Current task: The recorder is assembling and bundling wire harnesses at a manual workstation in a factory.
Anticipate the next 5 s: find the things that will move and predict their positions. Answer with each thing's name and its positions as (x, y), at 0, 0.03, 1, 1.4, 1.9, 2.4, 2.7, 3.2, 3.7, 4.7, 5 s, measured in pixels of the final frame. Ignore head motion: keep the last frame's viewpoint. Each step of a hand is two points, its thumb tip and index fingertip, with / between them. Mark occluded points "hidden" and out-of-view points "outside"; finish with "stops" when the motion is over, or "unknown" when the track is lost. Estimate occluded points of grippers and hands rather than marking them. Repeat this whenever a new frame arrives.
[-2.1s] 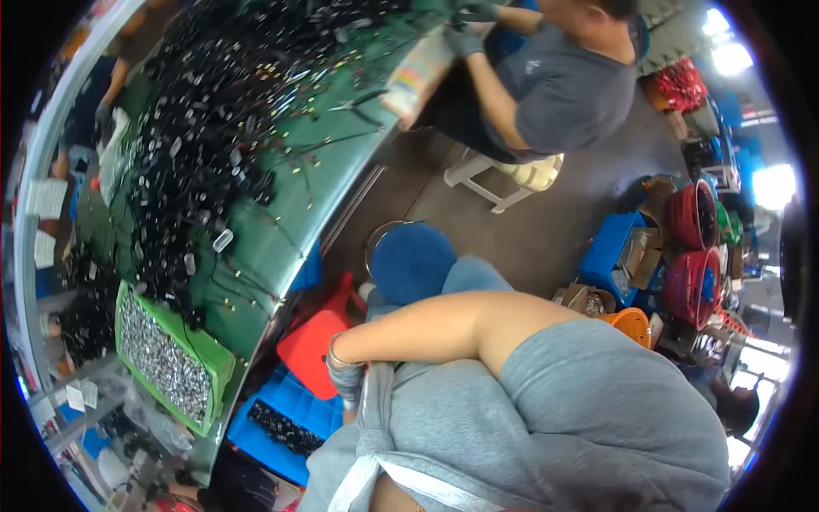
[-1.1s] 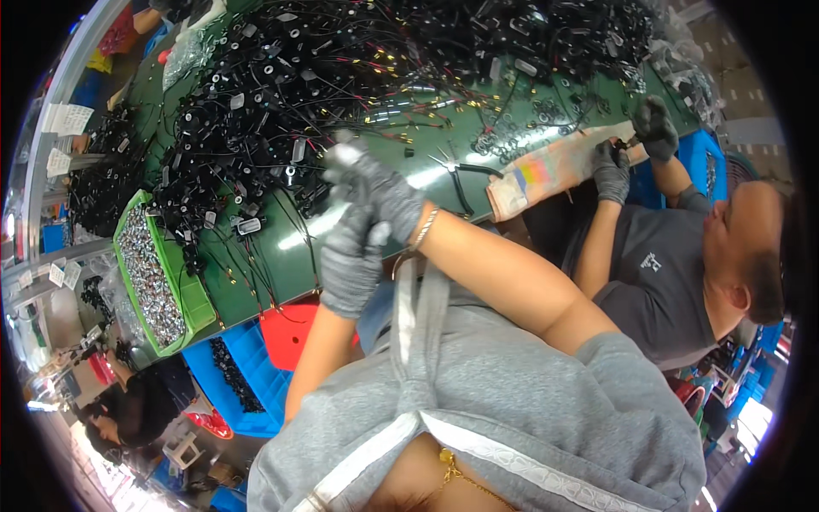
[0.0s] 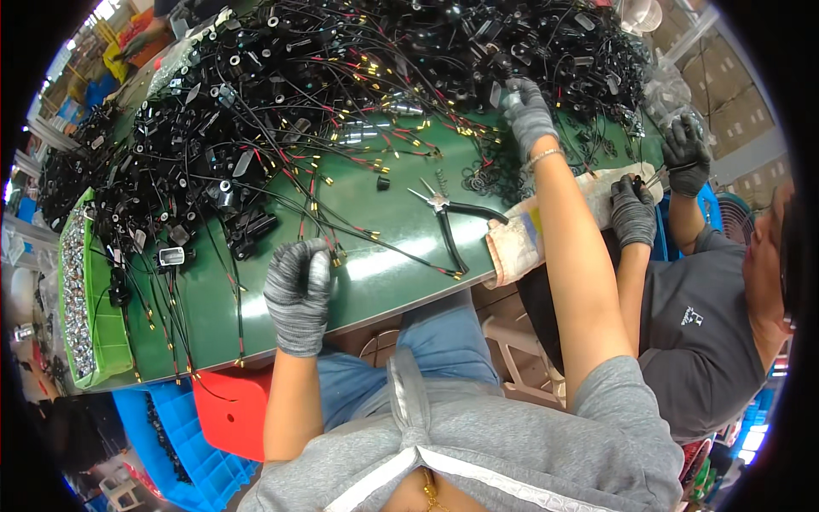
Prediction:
black-handled pliers: (450, 214) (450, 214) (450, 214) (450, 214) (450, 214) (450, 214) (464, 214) (498, 205) (517, 174) (443, 213) (453, 205)
black lever housing with cable: hidden hidden (311, 219) (328, 243) (330, 260) (327, 255) (335, 259) (331, 279) (339, 277) stops
silver metal pin with spring: hidden hidden hidden (395, 203) (350, 222) (311, 239) (322, 242) (312, 270) hidden hidden hidden
left hand: (321, 258)/(321, 250) (318, 258)/(319, 250) (300, 234)/(304, 195) (371, 260)/(314, 206) (335, 282)/(313, 217) (325, 273)/(301, 216) (308, 279)/(316, 223) (289, 284)/(330, 264) (338, 276)/(345, 264) (340, 277)/(344, 253) (344, 276)/(345, 249)
right hand: (498, 88)/(502, 86) (491, 86)/(497, 84) (352, 253)/(351, 221) (376, 208)/(378, 199) (327, 264)/(326, 230) (450, 262)/(490, 195) (320, 111)/(280, 93) (533, 186)/(529, 165) (551, 166)/(541, 145) (480, 192)/(468, 140) (492, 184)/(483, 133)

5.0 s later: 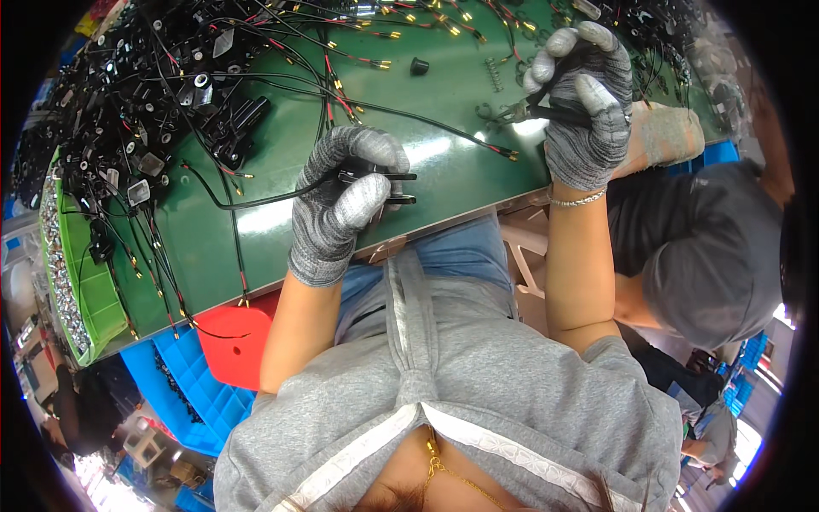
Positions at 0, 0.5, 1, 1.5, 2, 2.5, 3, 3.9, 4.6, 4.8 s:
black-handled pliers: (543, 108) (545, 116) (544, 122) (532, 124) (525, 123) (521, 126) (513, 131) (509, 148) (439, 125) (415, 130)
black lever housing with cable: (379, 187) (385, 185) (385, 186) (384, 187) (384, 189) (387, 188) (388, 189) (386, 189) (384, 168) (367, 178)
left hand: (379, 188)/(379, 150) (376, 183)/(383, 143) (379, 179)/(380, 142) (376, 182)/(380, 144) (374, 182)/(387, 144) (377, 182)/(390, 143) (382, 176)/(386, 143) (385, 172)/(391, 141) (393, 171)/(389, 135) (331, 188)/(373, 121)
right hand: (593, 94)/(585, 29) (589, 113)/(571, 33) (588, 115)/(583, 40) (570, 112)/(554, 34) (568, 126)/(533, 47) (561, 138)/(523, 59) (561, 92)/(505, 45) (564, 123)/(523, 59) (390, 156)/(385, 86) (386, 185)/(366, 105)

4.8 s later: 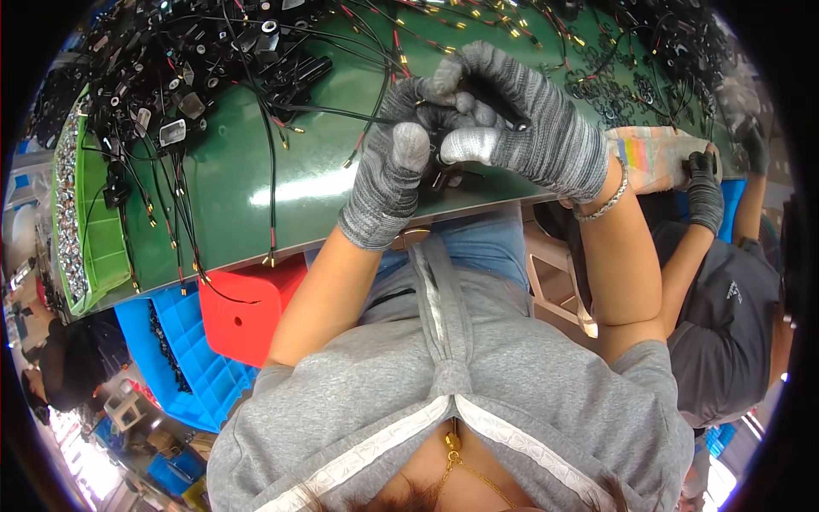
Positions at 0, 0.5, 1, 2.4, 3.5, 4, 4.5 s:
black-handled pliers: (493, 100) (473, 115) (482, 127) hidden hidden hidden hidden
black lever housing with cable: (436, 138) (434, 147) (440, 145) (431, 120) (443, 138) (436, 146) (434, 141)
left hand: (410, 135)/(446, 89) (422, 127)/(435, 87) (426, 141)/(437, 86) (484, 155)/(452, 80) (478, 171)/(434, 86) (471, 184)/(430, 93) (474, 181)/(428, 90)
right hand: (452, 149)/(444, 72) (455, 170)/(482, 152) (451, 173)/(467, 161) (445, 116)/(470, 81) outside (478, 4)/outside outside

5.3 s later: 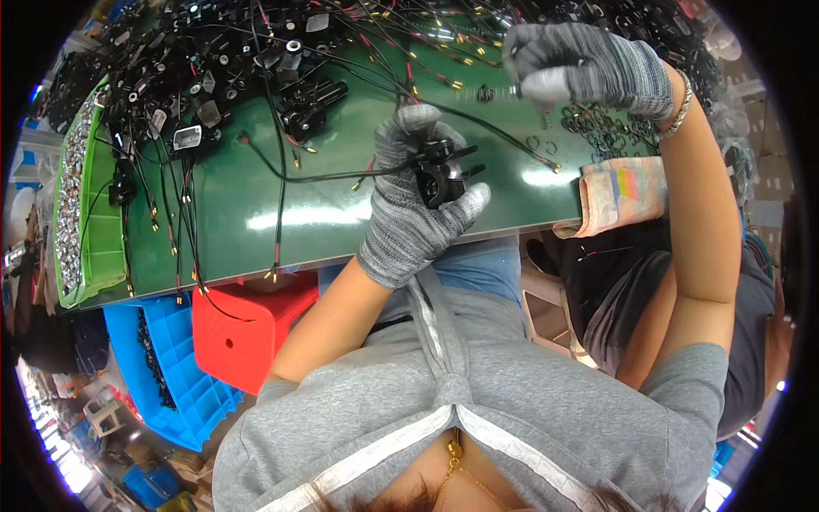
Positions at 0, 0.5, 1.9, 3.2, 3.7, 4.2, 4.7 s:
black-handled pliers: hidden hidden (561, 144) (426, 147) (555, 158) (532, 153) (521, 151)
black lever housing with cable: (439, 173) (450, 175) (428, 180) (425, 186) (443, 175) (434, 165) (459, 176)
silver metal pin with spring: (512, 92) (465, 174) (429, 158) hidden hidden (438, 149) (444, 152)
left hand: (478, 197)/(433, 115) (482, 195)/(443, 116) (430, 165)/(425, 117) (396, 141)/(426, 124) (469, 187)/(455, 132) (449, 170)/(428, 119) (497, 215)/(459, 126)
right hand: (524, 78)/(532, 81) (480, 169)/(502, 154) (661, 145)/(682, 70) (426, 99)/outside (637, 79)/(590, 6) (497, 95)/(505, 77) (492, 181)/(505, 169)

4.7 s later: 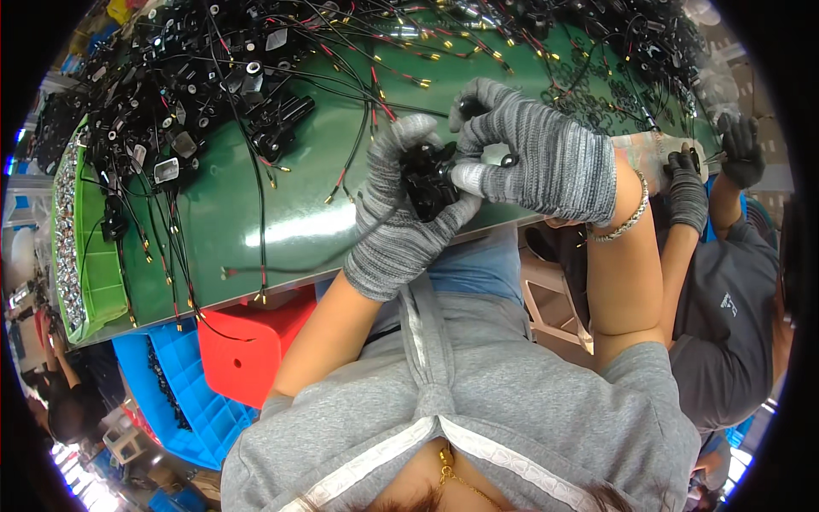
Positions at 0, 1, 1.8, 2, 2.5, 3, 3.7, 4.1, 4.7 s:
black-handled pliers: (493, 143) (526, 171) (500, 160) (428, 176) (628, 129) hidden hidden hidden hidden
black lever housing with cable: (430, 179) (417, 189) (413, 202) (403, 191) (372, 159) hidden hidden hidden hidden
black lever housing with cable: hidden hidden hidden hidden hidden hidden (332, 185) (363, 173) (394, 168)
silver metal pin with spring: (409, 157) (421, 162) (425, 206) hidden hidden hidden hidden hidden hidden
left hand: (477, 214)/(421, 127) (468, 219)/(411, 121) (462, 233)/(409, 187) (449, 218)/(403, 165) (439, 171)/(404, 126) (239, 61)/(199, 28) (382, 178)/(303, 138) (411, 191)/(360, 120) (424, 182)/(393, 124)
right hand: (464, 180)/(479, 165) (704, 119)/(708, 61) (643, 98)/outside (475, 39)/(457, 44) (654, 107)/(663, 51) (527, 25)/(532, 2) (402, 59)/(410, 49) (426, 40)/(430, 23) (477, 138)/(492, 145)

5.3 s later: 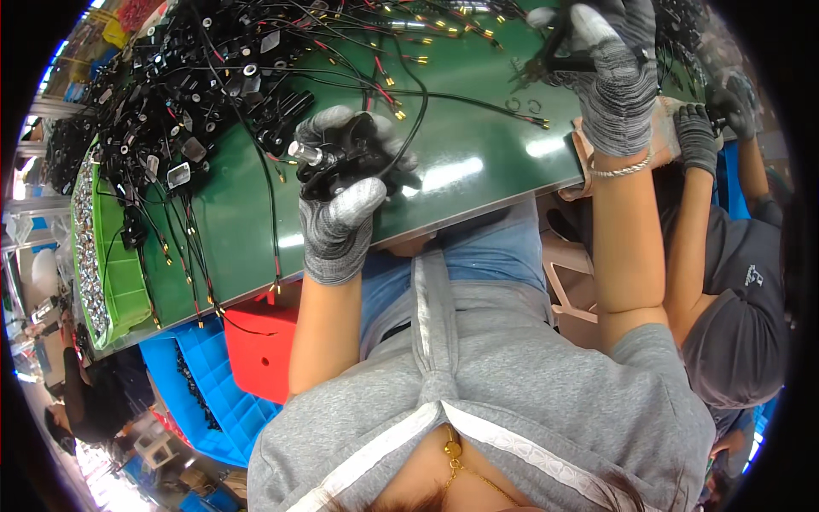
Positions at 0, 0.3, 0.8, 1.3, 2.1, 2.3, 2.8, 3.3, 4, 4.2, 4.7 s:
black-handled pliers: (550, 61) (552, 76) (538, 70) (561, 36) (556, 43) (527, 95) (516, 117) (519, 115) (572, 81) (573, 113) (533, 115)
black lever housing with cable: (354, 161) (383, 158) (385, 161) (380, 160) (374, 177) (382, 181) (385, 180) (392, 182) (455, 165) (471, 162) (468, 167)
silver metal pin with spring: (305, 152) (352, 146) (370, 154) (355, 144) hidden hidden hidden hidden (450, 151) (470, 150) (463, 156)
left hand: (379, 195)/(343, 110) (402, 194)/(369, 114) (392, 188)/(367, 127) (350, 156)/(365, 122) (345, 148)/(364, 141) (367, 150)/(372, 141) (366, 155)/(377, 139) (395, 164)/(384, 137) (409, 119)/(438, 106) (422, 102)/(466, 111) (427, 112)/(459, 117)
right hand: (582, 8)/outside (577, 35)/outside (549, 18)/outside (529, 17)/outside (522, 9)/outside (554, 59)/(574, 4) (546, 95)/(517, 28) (596, 51)/(512, 22) outside (675, 8)/outside outside

